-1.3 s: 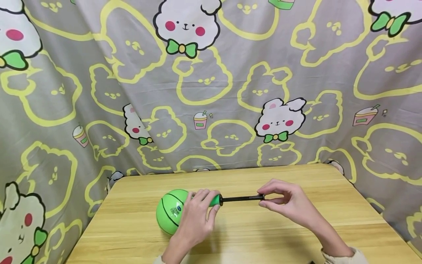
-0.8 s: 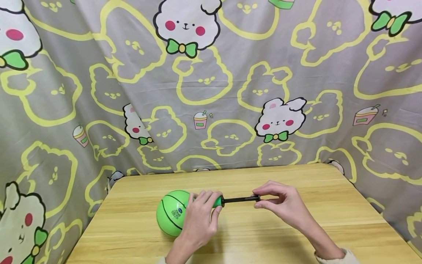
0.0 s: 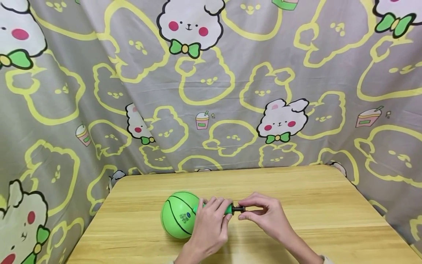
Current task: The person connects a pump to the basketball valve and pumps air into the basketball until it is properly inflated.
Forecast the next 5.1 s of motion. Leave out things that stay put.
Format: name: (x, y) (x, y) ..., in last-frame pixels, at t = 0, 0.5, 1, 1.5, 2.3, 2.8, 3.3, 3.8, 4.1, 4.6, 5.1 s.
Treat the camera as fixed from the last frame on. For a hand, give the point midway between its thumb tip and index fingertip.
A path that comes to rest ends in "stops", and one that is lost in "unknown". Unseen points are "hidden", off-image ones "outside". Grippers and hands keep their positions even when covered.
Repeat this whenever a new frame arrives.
green hand pump with black plunger: (221, 208) (218, 205) (210, 200) (212, 200) (221, 208) (218, 205) (211, 200) (211, 201) (215, 204) (221, 208) (220, 206)
left hand: (233, 210) (230, 208) (222, 202) (224, 203) (233, 210) (230, 207) (222, 202) (223, 203) (227, 205) (233, 211) (232, 209)
right hand: (241, 211) (246, 210) (261, 204) (258, 202) (241, 212) (245, 210) (261, 203) (258, 203) (251, 206) (242, 212) (247, 212)

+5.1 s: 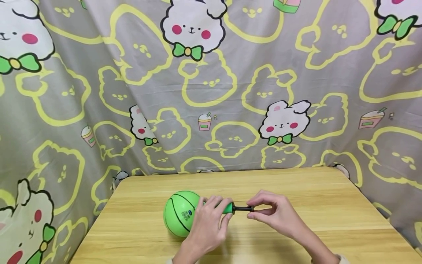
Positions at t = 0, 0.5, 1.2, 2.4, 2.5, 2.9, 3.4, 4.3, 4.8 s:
green hand pump with black plunger: (222, 207) (215, 202) (218, 204) (216, 203) (214, 202) (215, 202) (219, 205) (222, 207) (215, 202)
left hand: (233, 209) (227, 204) (231, 207) (227, 205) (225, 204) (227, 204) (231, 207) (234, 209) (227, 204)
right hand: (249, 213) (267, 205) (254, 207) (258, 208) (262, 206) (263, 204) (252, 208) (247, 212) (265, 205)

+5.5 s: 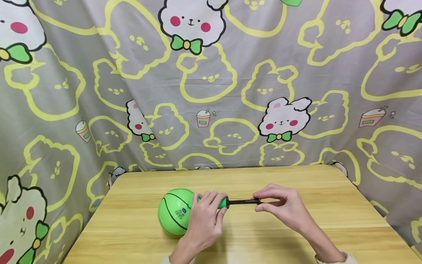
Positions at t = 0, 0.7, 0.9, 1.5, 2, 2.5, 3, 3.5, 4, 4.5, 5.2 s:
small green basketball: (179, 212) (181, 214) (181, 214) (188, 205) (191, 204) (192, 203) (193, 203) (194, 204) stops
green hand pump with black plunger: (216, 202) (222, 208) (223, 208) (228, 200) (233, 201) (234, 202) (235, 201) (238, 203) (241, 203) (243, 204) (244, 206)
left hand: (228, 205) (235, 211) (236, 210) (203, 200) (205, 203) (205, 202) (208, 203) (209, 204) (210, 204) stops
right hand: (257, 204) (242, 211) (242, 211) (249, 203) (237, 204) (214, 203) (214, 203) (216, 205) (218, 206) (220, 206) (220, 208)

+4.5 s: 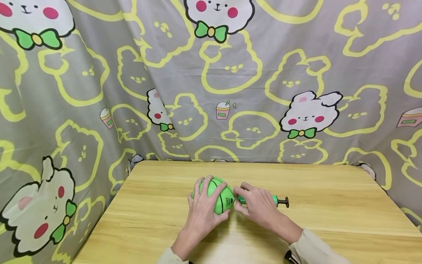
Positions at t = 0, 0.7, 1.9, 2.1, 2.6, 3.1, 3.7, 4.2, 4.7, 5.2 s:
small green basketball: (214, 197) (215, 197) (216, 197) (216, 198) (217, 198) (217, 199) (217, 199) (217, 197) (221, 197) (225, 198)
green hand pump with black plunger: (262, 200) (264, 203) (265, 201) (265, 202) (267, 203) (268, 204) (269, 205) (285, 206) (281, 211) (280, 211)
right hand: (238, 201) (239, 203) (241, 204) (241, 204) (243, 205) (244, 206) (245, 205) (261, 200) (270, 191) (273, 197)

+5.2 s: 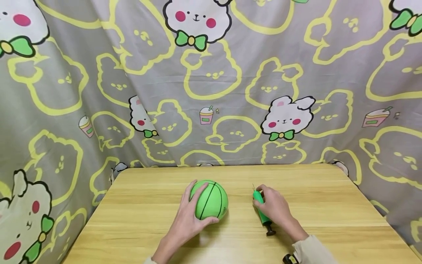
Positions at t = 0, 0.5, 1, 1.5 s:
small green basketball: (209, 201) (213, 202) (219, 204) hidden

